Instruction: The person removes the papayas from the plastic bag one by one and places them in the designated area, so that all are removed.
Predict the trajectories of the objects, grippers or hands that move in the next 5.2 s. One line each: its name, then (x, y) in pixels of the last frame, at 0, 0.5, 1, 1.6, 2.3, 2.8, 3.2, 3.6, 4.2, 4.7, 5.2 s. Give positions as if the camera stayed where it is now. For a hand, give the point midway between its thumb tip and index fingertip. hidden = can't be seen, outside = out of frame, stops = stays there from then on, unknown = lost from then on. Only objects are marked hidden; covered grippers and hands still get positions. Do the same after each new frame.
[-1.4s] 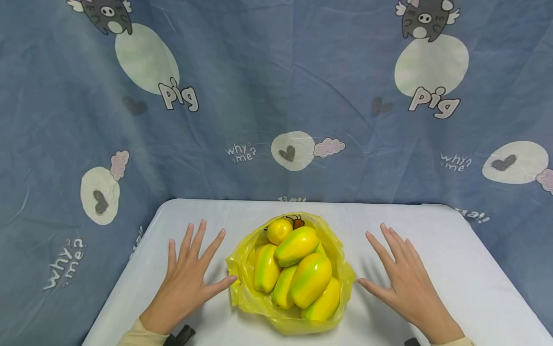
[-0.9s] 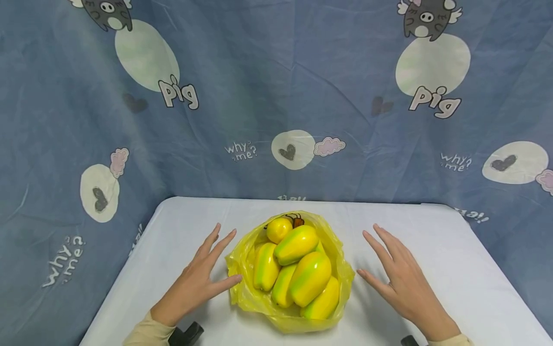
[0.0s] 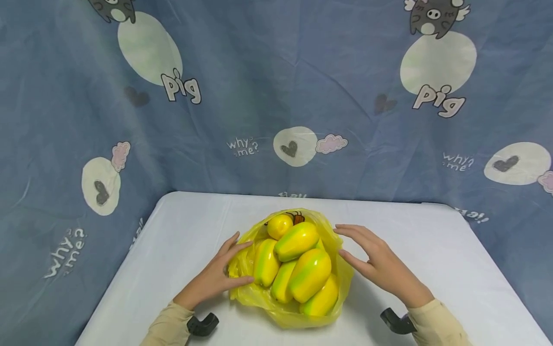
yellow-green papaya: (296, 241) (296, 241) (296, 241) (296, 242) (313, 232) (325, 232) (336, 233) (351, 235) (372, 239) stops
right hand: (327, 240) (312, 233) (294, 232) (291, 236) (305, 231) (318, 229) (330, 231) (346, 232) (368, 235) stops

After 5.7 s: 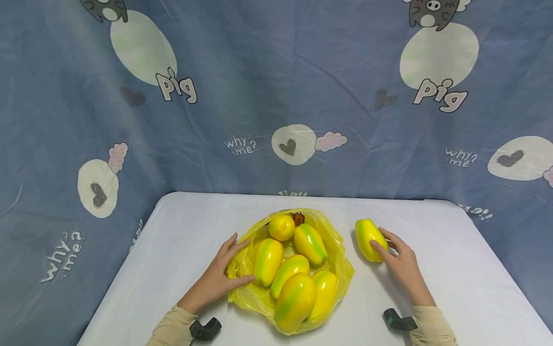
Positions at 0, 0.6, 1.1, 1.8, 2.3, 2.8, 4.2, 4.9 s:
right hand: (367, 233) (364, 233) (363, 236) (362, 236) (365, 234) (359, 230) (282, 297) (291, 282)

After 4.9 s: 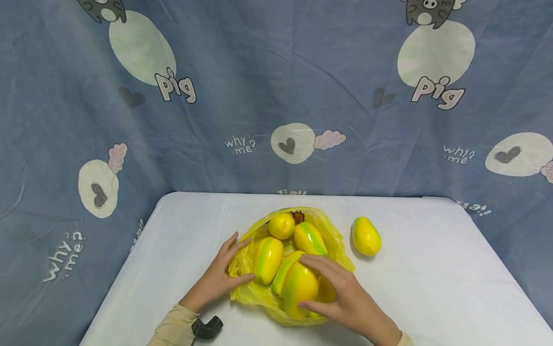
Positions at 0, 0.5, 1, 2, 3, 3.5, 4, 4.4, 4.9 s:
yellow-green papaya: (301, 290) (322, 268) (349, 250) (388, 240) (397, 243) (393, 247) stops
right hand: (291, 280) (316, 255) (346, 237) (384, 227) (392, 227) (386, 230) (387, 230) (388, 229) (384, 222)

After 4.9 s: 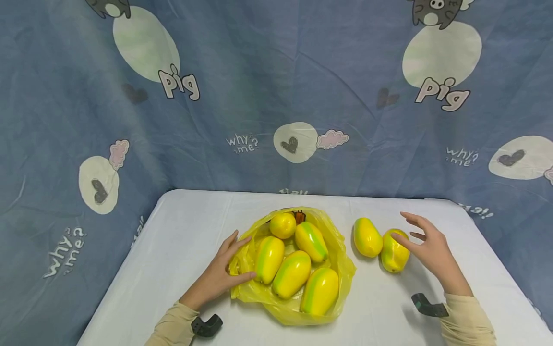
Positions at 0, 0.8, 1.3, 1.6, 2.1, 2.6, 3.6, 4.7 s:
yellow-green papaya: (312, 242) (312, 242) (312, 242) (310, 241) (309, 242) (310, 242) (326, 241) (361, 257)
right hand: (386, 223) (332, 227) (306, 231) (297, 232) (293, 235) (295, 235) (315, 232) (350, 249)

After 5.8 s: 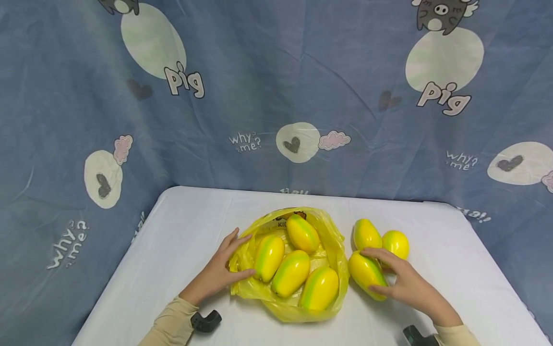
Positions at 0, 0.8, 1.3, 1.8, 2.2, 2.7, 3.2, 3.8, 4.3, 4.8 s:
right hand: (353, 269) (354, 272) (358, 267) (353, 258) (341, 246) (320, 235) (302, 229) (289, 229) stops

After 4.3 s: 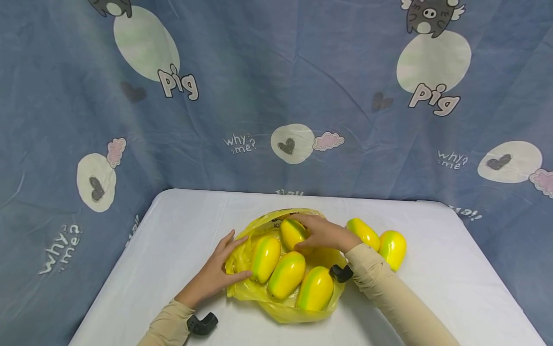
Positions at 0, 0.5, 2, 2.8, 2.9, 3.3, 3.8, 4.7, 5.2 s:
yellow-green papaya: (296, 235) (297, 235) (310, 237) (328, 243) (330, 244) (340, 248) (356, 252) (386, 255) (397, 258)
right hand: (282, 232) (283, 232) (298, 233) (317, 240) (319, 241) (331, 244) (346, 248) (378, 247) (389, 250)

